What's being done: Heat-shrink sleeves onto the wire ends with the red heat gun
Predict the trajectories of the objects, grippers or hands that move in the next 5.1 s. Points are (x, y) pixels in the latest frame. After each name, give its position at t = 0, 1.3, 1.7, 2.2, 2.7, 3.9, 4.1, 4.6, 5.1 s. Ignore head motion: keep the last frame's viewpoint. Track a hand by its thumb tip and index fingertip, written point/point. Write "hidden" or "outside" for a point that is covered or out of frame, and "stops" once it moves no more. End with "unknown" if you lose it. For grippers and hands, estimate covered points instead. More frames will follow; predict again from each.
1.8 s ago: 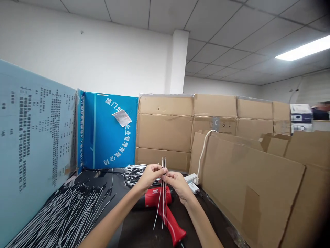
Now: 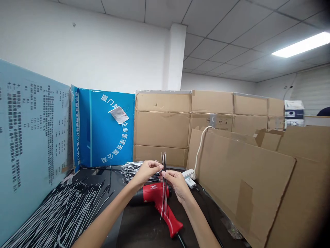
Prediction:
small bunch of white wires with black sleeves: (164, 183) (163, 188) (164, 187) (164, 194) (164, 191) (165, 192) stops

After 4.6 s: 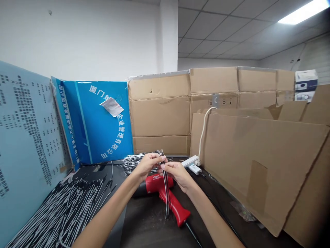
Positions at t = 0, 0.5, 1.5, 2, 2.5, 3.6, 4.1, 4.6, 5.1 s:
right hand: (162, 166)/(159, 169) (163, 165)/(163, 173) (163, 164)/(161, 167) (163, 165)/(161, 169) (163, 165)/(165, 173) (161, 165)/(160, 169) stops

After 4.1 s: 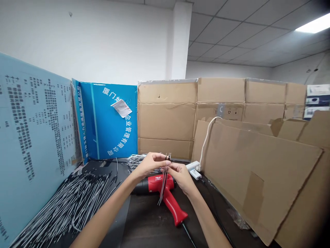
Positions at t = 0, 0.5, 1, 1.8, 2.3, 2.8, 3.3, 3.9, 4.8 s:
small bunch of white wires with black sleeves: (165, 179) (165, 181) (166, 181) (164, 182) (168, 193) (154, 143) (160, 152) (156, 153) (160, 165)
left hand: (170, 163)/(170, 162) (167, 161)/(167, 164) (170, 165)/(167, 168) (166, 155)/(167, 158) (163, 165)/(171, 159) (167, 155)/(170, 157) (171, 163)/(173, 167) (163, 157)/(166, 160) (167, 164)/(166, 171)
right hand: (165, 166)/(162, 170) (164, 167)/(162, 173) (165, 167)/(162, 171) (164, 167)/(162, 173) (166, 170)/(165, 173) (173, 160)/(170, 162) (167, 172)/(163, 174) (160, 174)/(157, 177) (160, 171)/(152, 177)

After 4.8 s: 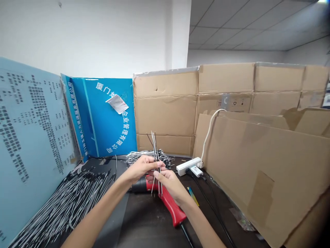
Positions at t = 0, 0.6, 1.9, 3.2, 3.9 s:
small bunch of white wires with black sleeves: (156, 164) (147, 174) (158, 186) (158, 189) (158, 193)
left hand: (163, 164)/(163, 170) (147, 152)/(153, 153) (160, 161)/(164, 169) (158, 158)/(158, 153) (161, 160)/(161, 152)
right hand: (156, 171)/(148, 177) (146, 182)/(141, 189) (155, 169)/(150, 177) stops

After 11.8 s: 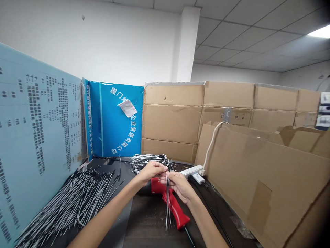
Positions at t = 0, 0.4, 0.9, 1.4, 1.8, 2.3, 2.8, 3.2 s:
left hand: (169, 168)/(167, 172) (170, 168)/(168, 172) (169, 169)/(169, 175) (168, 162)/(171, 167) (166, 163)/(168, 166) (168, 165)/(165, 170) stops

